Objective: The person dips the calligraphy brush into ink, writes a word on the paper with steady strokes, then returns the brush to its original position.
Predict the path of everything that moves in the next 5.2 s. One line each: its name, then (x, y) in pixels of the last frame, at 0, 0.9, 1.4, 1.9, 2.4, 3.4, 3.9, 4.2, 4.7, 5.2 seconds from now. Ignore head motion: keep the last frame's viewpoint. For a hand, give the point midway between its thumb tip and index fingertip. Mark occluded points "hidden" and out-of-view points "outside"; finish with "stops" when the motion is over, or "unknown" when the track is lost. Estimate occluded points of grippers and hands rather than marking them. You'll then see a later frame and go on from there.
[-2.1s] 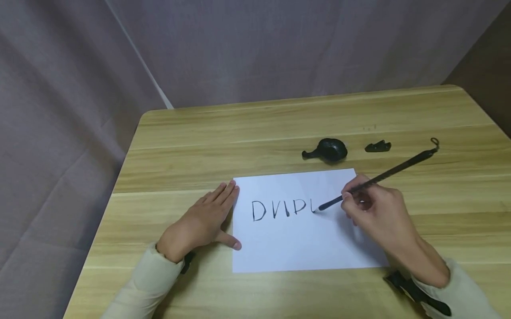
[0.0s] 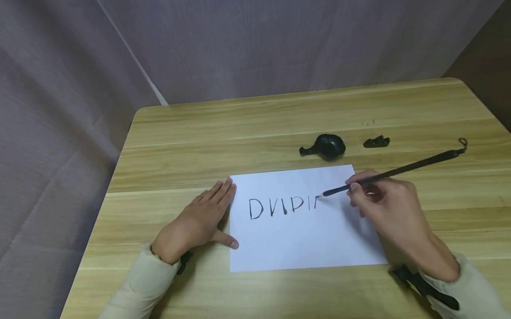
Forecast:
dark calligraphy brush: (390, 174) (395, 172) (390, 175) (391, 175) (401, 175) (423, 177) (429, 182) (433, 189) (435, 183) (399, 165)
right hand: (357, 186) (364, 190) (356, 189) (359, 189) (364, 187) (372, 183) (377, 183) (386, 185) (408, 164) (401, 157)

